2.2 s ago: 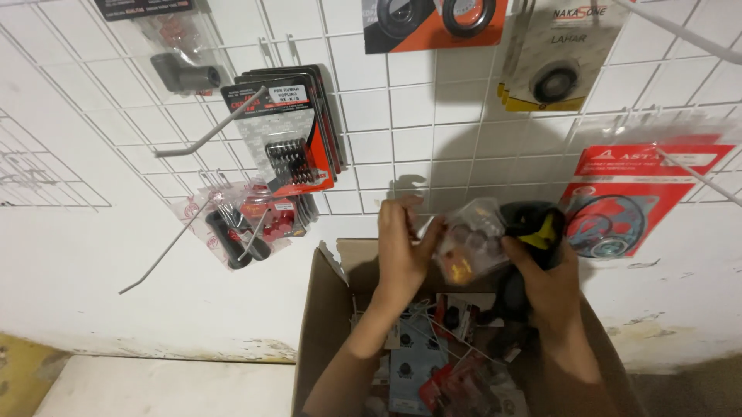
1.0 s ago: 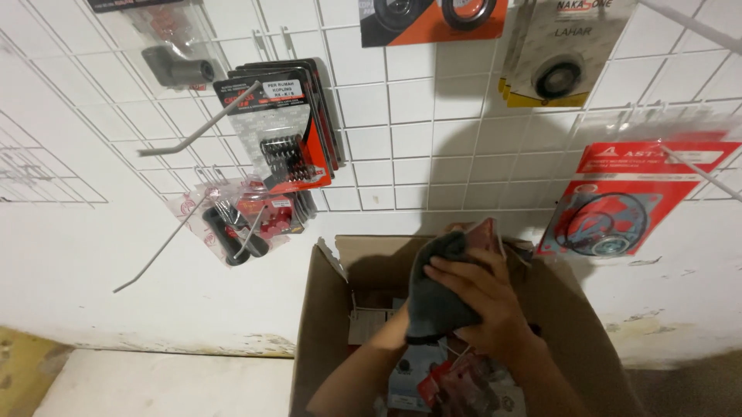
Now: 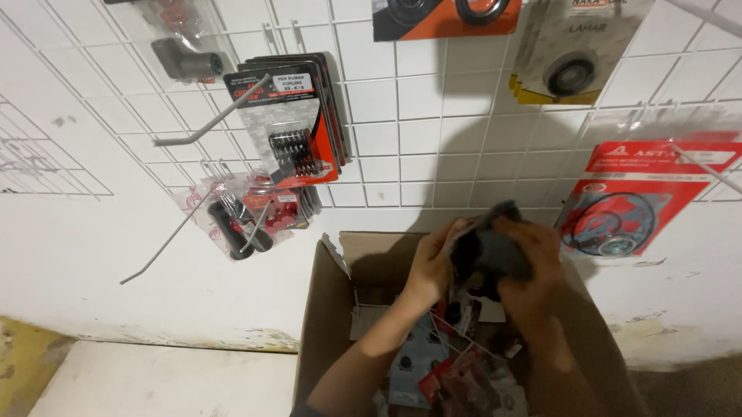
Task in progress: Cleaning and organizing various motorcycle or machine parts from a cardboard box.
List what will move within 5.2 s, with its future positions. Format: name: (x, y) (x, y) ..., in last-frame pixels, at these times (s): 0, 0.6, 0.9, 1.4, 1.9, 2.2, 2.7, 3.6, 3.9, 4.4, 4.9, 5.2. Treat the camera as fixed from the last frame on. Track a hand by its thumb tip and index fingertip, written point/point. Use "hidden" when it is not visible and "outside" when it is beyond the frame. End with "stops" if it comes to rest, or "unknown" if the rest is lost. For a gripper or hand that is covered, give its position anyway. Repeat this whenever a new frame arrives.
dark grey and yellow cloth: (489, 255) (444, 304) (469, 279) (442, 313) (455, 300) (471, 274) (486, 276) (398, 347) stops
red and clear packet of small parts: (459, 237) (453, 230) (440, 233) (451, 237) (454, 232) (460, 228) (454, 231) (462, 263) (420, 255) (274, 273) (256, 258) (259, 254)
left hand: (460, 229)/(481, 234) (426, 225)/(442, 206) (425, 225)/(437, 206) (424, 236)/(442, 222) (429, 230)/(445, 214) (463, 244)/(481, 219) (465, 233)/(483, 222) (461, 256)/(448, 235) (428, 283)/(409, 257) (262, 273)/(233, 257) (238, 252)/(215, 238) (242, 248)/(221, 233)
right hand: (503, 267)/(493, 236) (457, 314)/(443, 274) (487, 302)/(466, 255) (468, 332)/(435, 291) (478, 318)/(447, 280) (496, 293)/(480, 255) (509, 288)/(491, 255) (439, 290)/(456, 273) (423, 255)/(416, 260) (296, 270)/(294, 258) (280, 250)/(278, 241) (283, 245)/(281, 236)

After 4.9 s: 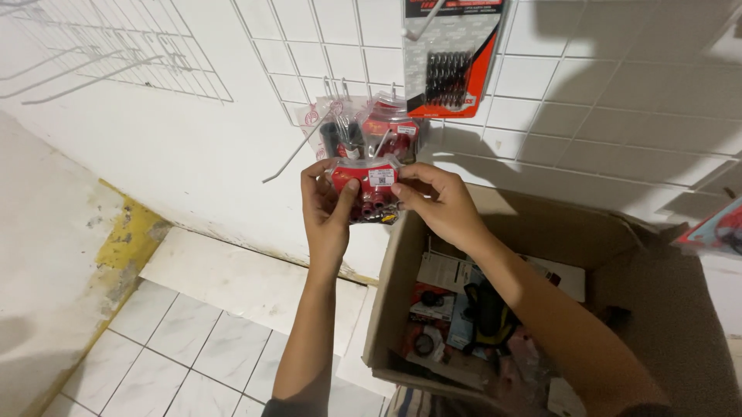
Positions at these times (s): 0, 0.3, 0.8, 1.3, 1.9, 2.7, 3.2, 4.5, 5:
dark grey and yellow cloth: (488, 315) (488, 315) (488, 315) (488, 315) (545, 293) outside outside outside outside
red and clear packet of small parts: (366, 191) (370, 187) (387, 150) stops
red and clear packet of small parts: hidden hidden hidden hidden hidden (590, 294) (600, 215) (648, 185) (616, 179)
left hand: (358, 181)/(336, 161) (361, 178)/(342, 157) (379, 144)/(356, 127) (459, 250)/(444, 234) (537, 361)/(541, 358) (598, 259)/(623, 239) (627, 174)/(627, 179) (569, 176)/(601, 168) (568, 169)/(611, 150)
right hand: (396, 188)/(393, 178) (399, 183)/(396, 173) (414, 152)/(427, 138) (482, 300)/(488, 262) (540, 285)/(538, 265) outside (665, 235)/(680, 202) (618, 253)/(624, 213) (624, 249)/(624, 218)

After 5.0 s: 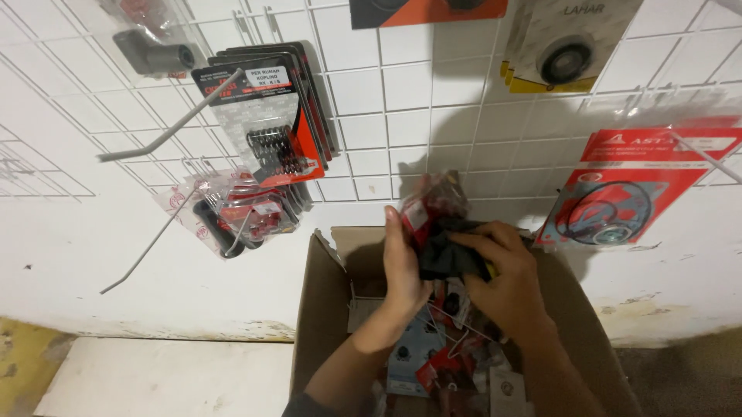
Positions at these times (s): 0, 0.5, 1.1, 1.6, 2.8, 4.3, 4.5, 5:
dark grey and yellow cloth: (454, 253) (487, 249) (500, 240) (497, 243) (469, 262) (469, 248) (502, 229) (501, 236)
red and clear packet of small parts: (432, 206) (440, 212) (452, 231) (462, 232) hidden hidden (458, 245) (456, 247)
left hand: (389, 209)/(426, 182) (412, 193)/(428, 218) (448, 226)/(475, 200) (441, 250)/(462, 246) (448, 229)/(474, 225) (439, 245)/(455, 255) (441, 230)/(464, 258) (437, 220)/(472, 247)
right hand: (464, 262)/(450, 238) (497, 269)/(490, 238) (508, 248)/(497, 217) (494, 251)/(486, 237) (465, 289)/(468, 248) (455, 258)/(463, 242) (489, 236)/(500, 223) (492, 235)/(506, 227)

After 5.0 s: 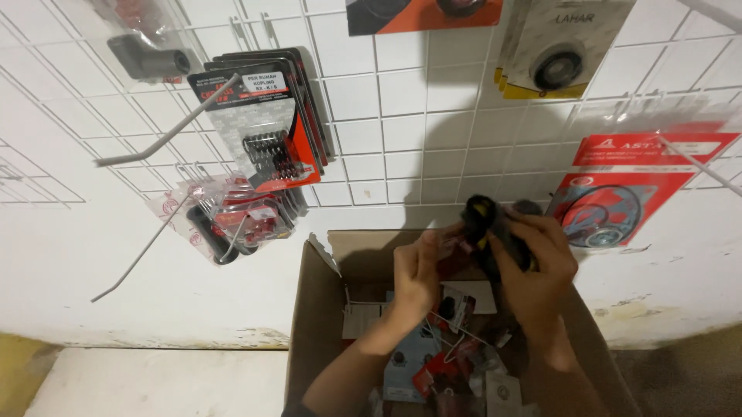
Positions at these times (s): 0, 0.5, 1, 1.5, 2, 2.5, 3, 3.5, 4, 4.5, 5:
dark grey and yellow cloth: (496, 236) (487, 239) (487, 241) (482, 240) (477, 251) (450, 265) (500, 240) stops
red and clear packet of small parts: (452, 248) (449, 251) (446, 250) (427, 222) (437, 219) (460, 220) (443, 228) (446, 230) (450, 232) (452, 250) (452, 248)
left hand: (433, 221)/(468, 247) (434, 217)/(449, 257) (429, 211)/(445, 235) (381, 220)/(419, 191) (402, 229)/(423, 207) (414, 236)/(431, 220) (405, 227)/(437, 205) (415, 222)/(455, 215) (424, 229)/(461, 241) (437, 224)/(457, 221) (430, 226)/(452, 230)
right hand: (487, 236)/(501, 227) (481, 240)/(489, 232) (481, 244)/(486, 231) (471, 243)/(483, 239) (469, 252)/(471, 239) (453, 266)/(454, 251) (499, 236)/(510, 224) (495, 236)/(504, 226) (488, 241)/(499, 230) stops

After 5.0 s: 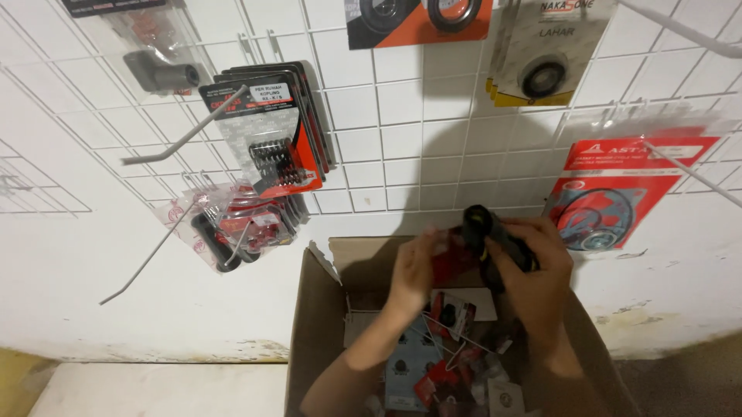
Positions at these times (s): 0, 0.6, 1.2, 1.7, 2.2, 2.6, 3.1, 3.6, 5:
dark grey and yellow cloth: (494, 243) (495, 243) (502, 252) (497, 247) (518, 246) (462, 270) (466, 270) (470, 278) (488, 252)
red and clear packet of small parts: (450, 255) (456, 266) (439, 248) (453, 263) (454, 252) (446, 228) (459, 237) (465, 245) (444, 263)
left hand: (428, 233)/(450, 238) (434, 237)/(451, 239) (400, 216)/(424, 216) (412, 224)/(436, 252) (427, 219)/(427, 207) (428, 230)/(439, 215) (447, 236)/(457, 242) (449, 240)/(452, 257) (441, 242)/(460, 241)
right hand: (485, 245)/(496, 235) (490, 247)/(497, 237) (488, 255)/(500, 246) (494, 250)/(506, 237) (478, 256)/(507, 226) (443, 286)/(450, 251) (466, 292)/(455, 261) (461, 304)/(453, 270) (476, 246)/(490, 241)

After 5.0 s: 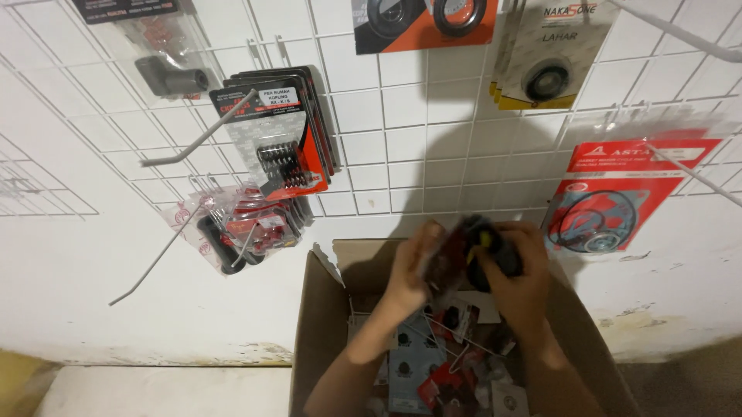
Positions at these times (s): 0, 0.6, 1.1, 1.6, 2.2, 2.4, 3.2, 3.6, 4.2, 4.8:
dark grey and yellow cloth: (489, 253) (436, 300) (442, 297) (437, 290) (444, 294) (484, 257) (458, 277) (445, 284) (474, 260) (439, 294)
red and clear packet of small parts: (446, 262) (425, 239) (434, 241) (436, 238) (463, 248) (450, 256) (452, 246) (448, 243) (434, 251) (435, 238)
left hand: (444, 241)/(462, 241) (404, 235)/(417, 229) (427, 251)/(407, 219) (437, 250)/(411, 213) (440, 235)/(451, 239) (434, 231)/(443, 229) (440, 235)/(446, 226) (434, 228)/(442, 223) (433, 249)/(426, 223) (420, 259)/(422, 214)
right hand: (478, 246)/(492, 242) (451, 314)/(434, 285) (455, 314)/(442, 287) (451, 308)/(436, 281) (459, 303)/(446, 272) (482, 267)/(485, 236) (465, 285)/(461, 258) (457, 289)/(442, 261) (476, 266)/(466, 242) (455, 302)/(436, 271)

